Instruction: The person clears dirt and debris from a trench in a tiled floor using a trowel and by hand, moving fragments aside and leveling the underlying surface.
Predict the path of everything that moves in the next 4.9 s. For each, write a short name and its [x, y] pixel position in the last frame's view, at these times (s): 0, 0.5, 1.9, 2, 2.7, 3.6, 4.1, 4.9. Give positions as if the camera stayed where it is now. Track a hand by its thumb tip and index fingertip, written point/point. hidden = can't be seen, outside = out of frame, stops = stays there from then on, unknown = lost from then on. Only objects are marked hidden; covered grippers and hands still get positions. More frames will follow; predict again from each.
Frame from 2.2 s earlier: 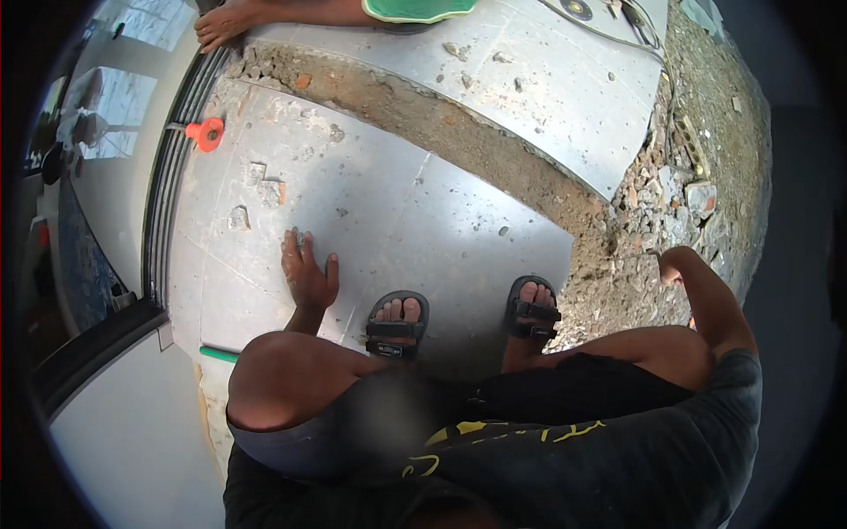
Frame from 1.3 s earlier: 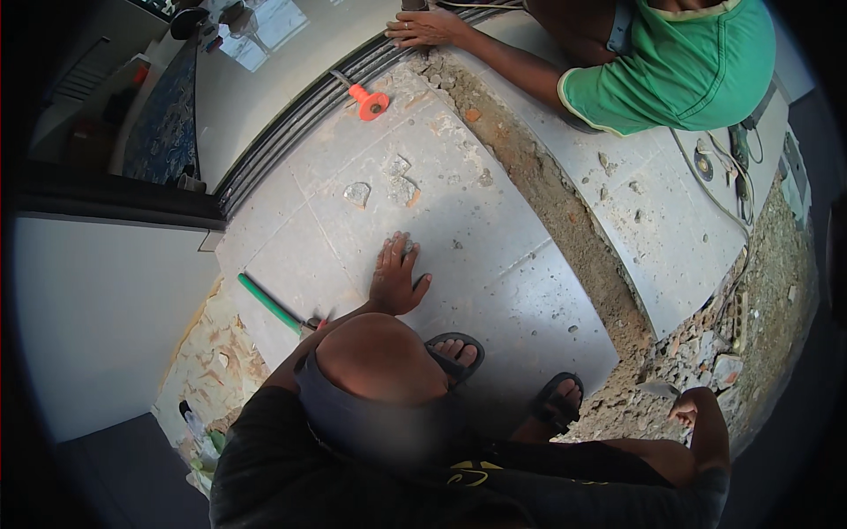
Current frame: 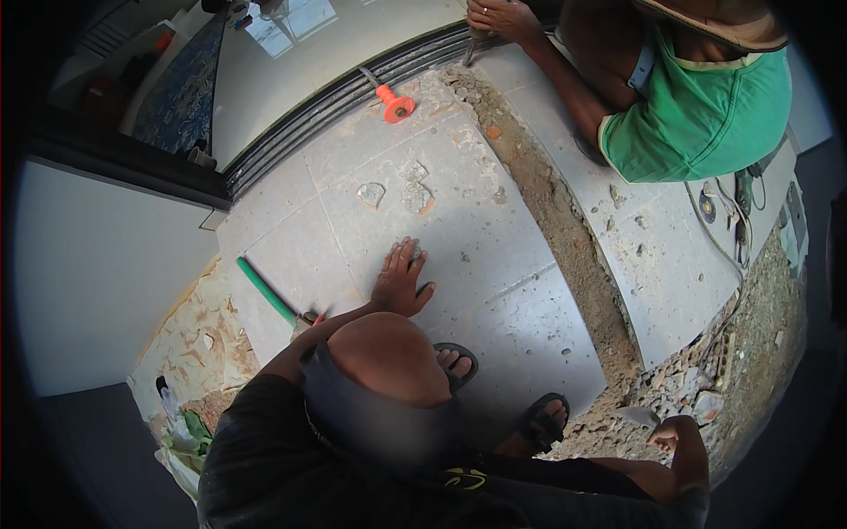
metal masonry trowel: [643, 418] [643, 414] [640, 411] [640, 411] [640, 411] [603, 238] [508, 105] [492, 81]
right hand: [646, 446]/[657, 443] [645, 443]/[655, 440] [644, 440]/[655, 437] [644, 440]/[655, 436] [644, 439]/[655, 436] [598, 260]/[612, 246] [532, 124]/[541, 122] [530, 90]/[525, 89]

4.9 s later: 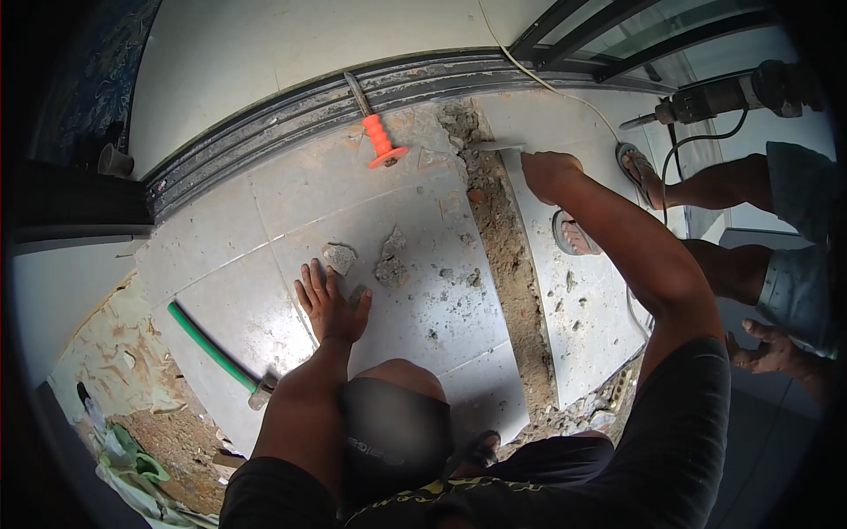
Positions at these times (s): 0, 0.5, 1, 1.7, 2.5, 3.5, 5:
metal masonry trowel: [503, 147] [479, 134] [512, 134] [541, 301] [477, 150] [507, 141] [461, 128]
right hand: [543, 179]/[534, 169] [532, 181]/[527, 175] [532, 182]/[527, 176] [583, 328]/[575, 302] [495, 194]/[506, 186] [502, 207]/[510, 198] [479, 175]/[488, 165]

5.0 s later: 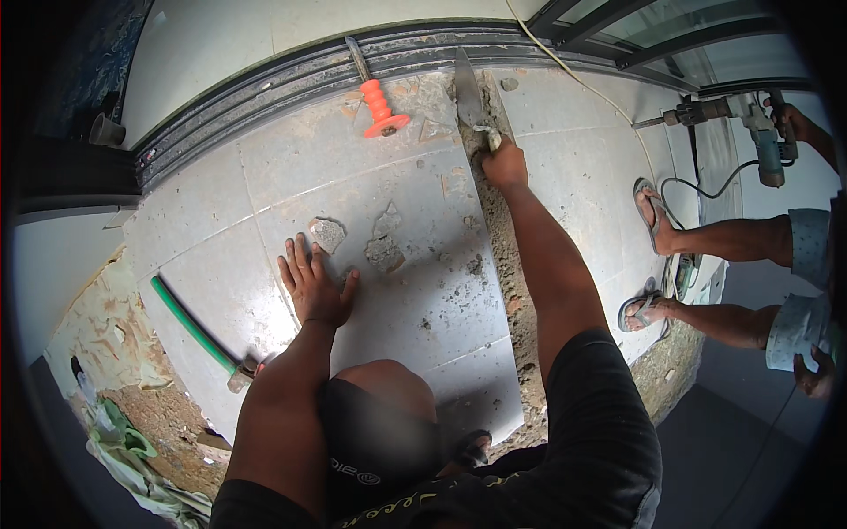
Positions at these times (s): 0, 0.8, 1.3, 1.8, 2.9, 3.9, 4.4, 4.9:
metal masonry trowel: [471, 103] [520, 99] [489, 133] [541, 324] [539, 343] [539, 419] [573, 381] [519, 247]
right hand: [488, 154]/[498, 144] [499, 154]/[511, 147] [498, 174]/[510, 182] [557, 364]/[566, 360] [558, 390]/[558, 375] [548, 445]/[548, 440] [571, 415]/[580, 407] [536, 295]/[533, 283]

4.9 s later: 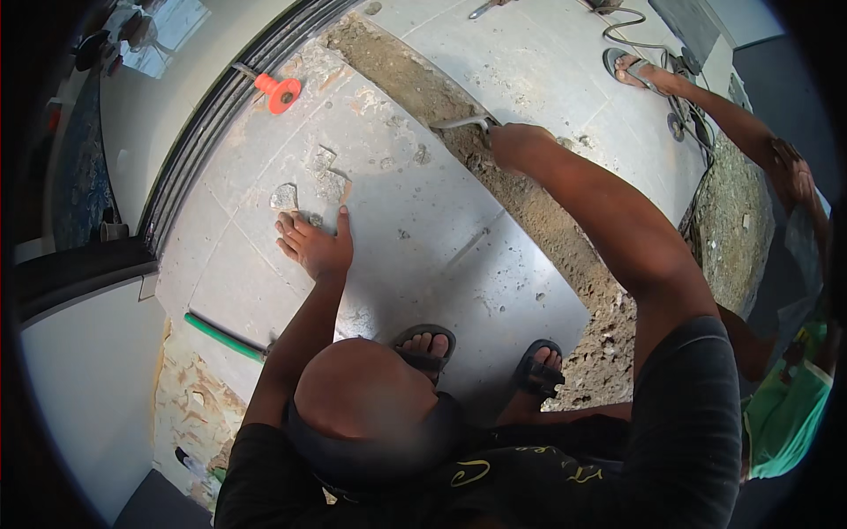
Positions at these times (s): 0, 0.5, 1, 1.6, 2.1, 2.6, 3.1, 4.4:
metal masonry trowel: [466, 122] [478, 139] [616, 293] [623, 328] [621, 347] [612, 344] stops
left hand: [340, 215]/[289, 216] [345, 211]/[293, 210] [344, 210]/[291, 210] [341, 207]/[289, 209] [344, 209]/[295, 208] [343, 215]/[294, 211] [397, 235]/[362, 219] unknown
right hand: [511, 158]/[507, 150] [521, 174]/[518, 170] [645, 313]/[646, 310] [651, 349]/[647, 339] [637, 372]/[639, 368] [621, 365]/[631, 366] [622, 359]/[628, 359] [625, 356]/[634, 357]

